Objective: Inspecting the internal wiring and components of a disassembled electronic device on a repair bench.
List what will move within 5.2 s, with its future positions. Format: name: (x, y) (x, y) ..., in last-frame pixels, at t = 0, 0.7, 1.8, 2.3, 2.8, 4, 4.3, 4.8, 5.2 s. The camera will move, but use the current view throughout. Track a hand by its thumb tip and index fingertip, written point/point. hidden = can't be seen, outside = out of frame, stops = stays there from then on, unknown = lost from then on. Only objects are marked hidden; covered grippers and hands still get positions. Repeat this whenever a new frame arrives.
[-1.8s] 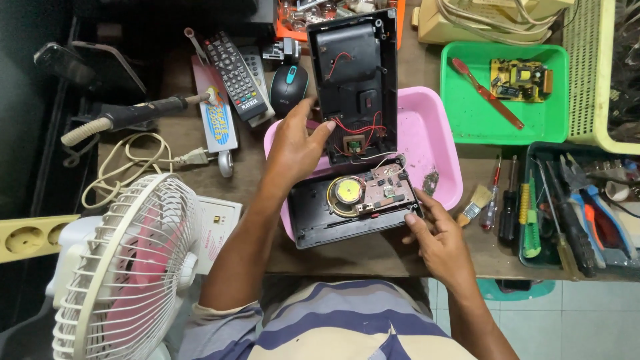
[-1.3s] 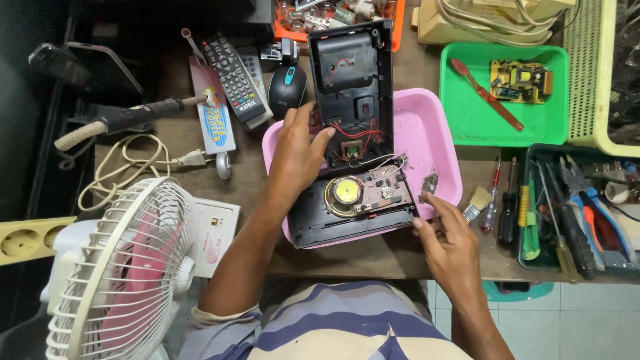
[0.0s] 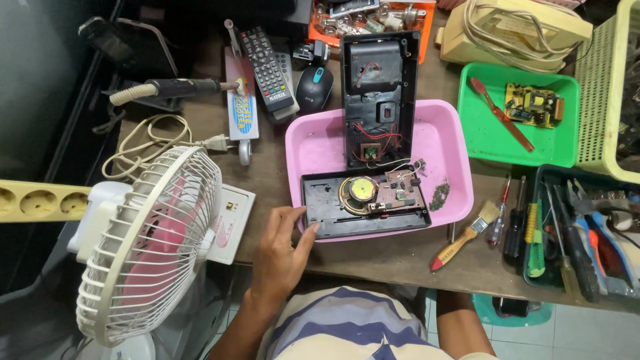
black radio half with speaker and circuit board: (365, 201) (365, 201) (366, 205) (367, 201) (366, 201) (351, 180) (348, 168) (346, 153) (345, 152)
black radio back cover: (379, 100) (379, 100) (379, 100) (374, 103) (428, 88) (483, 84) (466, 89) (452, 106) (444, 116)
small transformer board: (370, 152) (370, 152) (370, 152) (367, 157) (398, 143) (443, 139) (430, 145) (427, 160) (416, 165)
loose red wire: (376, 135) (376, 135) (376, 135) (373, 139) (412, 127) (462, 124) (448, 127) (440, 142) (432, 148)
left hand: (317, 228)/(306, 210) (322, 227)/(310, 211) (362, 227)/(344, 167) (354, 246)/(353, 167) (348, 242)/(361, 169) (350, 226)/(326, 160) (357, 212)/(321, 157) (361, 197)/(320, 153) (366, 193)/(325, 148)
right hand: (408, 327)/(407, 318) (397, 335)/(396, 327) (446, 150)/(439, 143) (407, 118)/(403, 119) (452, 115)/(448, 122) (508, 109)/(506, 132) (491, 112)/(492, 133) (482, 126)/(481, 142) (472, 135)/(471, 147)

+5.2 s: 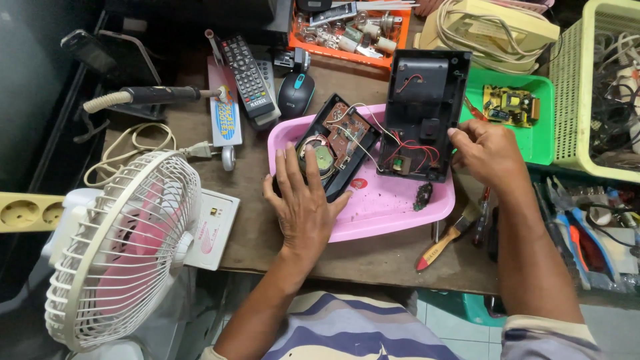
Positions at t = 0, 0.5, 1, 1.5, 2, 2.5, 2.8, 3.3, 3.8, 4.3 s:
black radio half with speaker and circuit board: (328, 152) (333, 166) (330, 160) (328, 156) (328, 158) (327, 160) (327, 160) (319, 154) stops
black radio back cover: (423, 115) (422, 115) (429, 103) (412, 96) (399, 101) (395, 102) (406, 101) (435, 113) (426, 146) (413, 192)
small transformer board: (399, 164) (402, 165) (403, 157) (383, 149) (377, 155) (373, 156) (375, 152) (379, 154) (360, 157) (355, 159)
loose red wire: (414, 147) (414, 147) (419, 137) (402, 130) (395, 137) (391, 137) (395, 137) (407, 144) (393, 164) (372, 190)
left hand: (351, 193)/(307, 149) (321, 157)/(307, 134) (304, 150)/(306, 138) (298, 160)/(298, 145) (299, 161)/(294, 143) (315, 161)/(288, 140) (322, 166)/(284, 138) (369, 193)/(361, 175) (373, 182)/(374, 162) (348, 174)/(361, 172)
right hand: (451, 133)/(451, 145) (449, 132)/(449, 146) (456, 123)/(457, 141) (443, 113)/(449, 135) (434, 116)/(430, 124) (429, 115)/(425, 122) (436, 119)/(432, 125) (454, 144)/(458, 153) (433, 185)/(426, 186) (510, 161)/(493, 146)

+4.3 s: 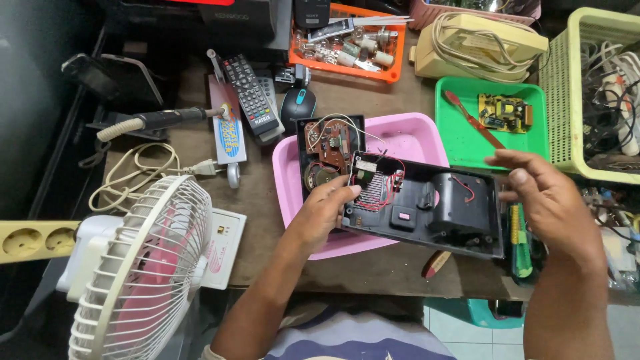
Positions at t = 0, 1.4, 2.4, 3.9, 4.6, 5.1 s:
black radio back cover: (422, 204) (456, 170) (423, 150) (399, 163) stops
small transformer board: (364, 174) (401, 135) (382, 116) (410, 120) (406, 130) (406, 134)
loose red wire: (381, 203) (414, 152) (396, 145) (381, 155) (381, 155) (373, 164)
left hand: (357, 189)/(369, 185) (369, 129)/(387, 126) (370, 117)/(383, 107) (334, 160)/(332, 137) (294, 219)/(299, 212) (294, 220)/(298, 211)
right hand: (513, 170)/(496, 156) (542, 159)/(523, 152) (480, 182)/(473, 171) (410, 134)/(415, 108) (408, 144)/(414, 122) (393, 173)/(393, 165)

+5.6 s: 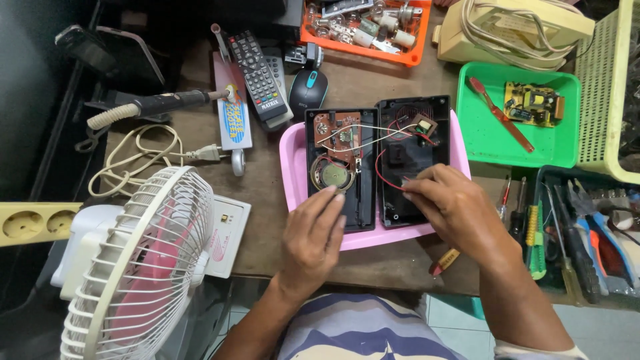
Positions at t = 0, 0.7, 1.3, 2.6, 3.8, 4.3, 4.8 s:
loose red wire: (383, 177) (417, 220) (399, 218) (401, 234) hidden hidden hidden
left hand: (342, 217)/(345, 197) (406, 231)/(413, 219) (393, 234)/(406, 220) (386, 229)/(391, 244) (308, 199)/(305, 186) stops
right hand: (410, 194)/(404, 189) (419, 214)/(418, 204) (397, 231)/(392, 221) (401, 246)/(397, 222) unknown

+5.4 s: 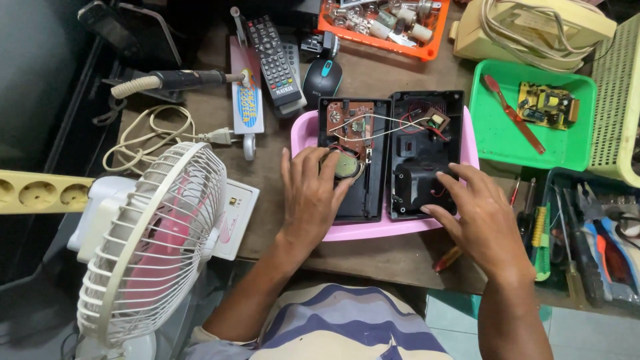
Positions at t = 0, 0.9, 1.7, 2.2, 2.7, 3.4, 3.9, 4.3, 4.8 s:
left hand: (350, 182)/(338, 155) (352, 178)/(344, 150) (346, 177)/(337, 144) (348, 173)/(336, 145) (355, 178)/(334, 142) (347, 180)/(322, 146) (373, 172)/(362, 98) (376, 172)/(370, 109) (375, 172)/(373, 112)
right hand: (429, 210)/(441, 175) (414, 201)/(411, 186) (350, 179)/(352, 152) (349, 178)/(351, 152) (364, 208)/(363, 182) (434, 227)/(432, 214) (433, 229)/(431, 215) (433, 224)/(430, 212) (495, 161)/(496, 153)

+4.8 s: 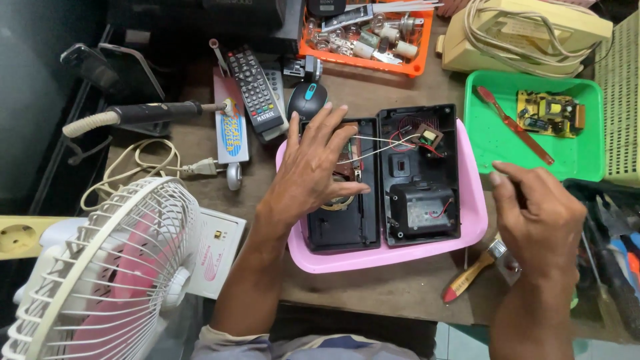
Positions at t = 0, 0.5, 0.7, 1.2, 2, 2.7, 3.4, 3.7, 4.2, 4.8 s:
left hand: (365, 194)/(356, 131) (366, 193)/(357, 130) (370, 202)/(350, 118) (301, 203)/(277, 173) (311, 174)/(306, 153) (314, 155)/(306, 140) stops
right hand: (494, 176)/(495, 167) (508, 170)/(509, 169) (495, 174)/(497, 171) (473, 179)/(479, 169) (473, 191)/(483, 171) stops

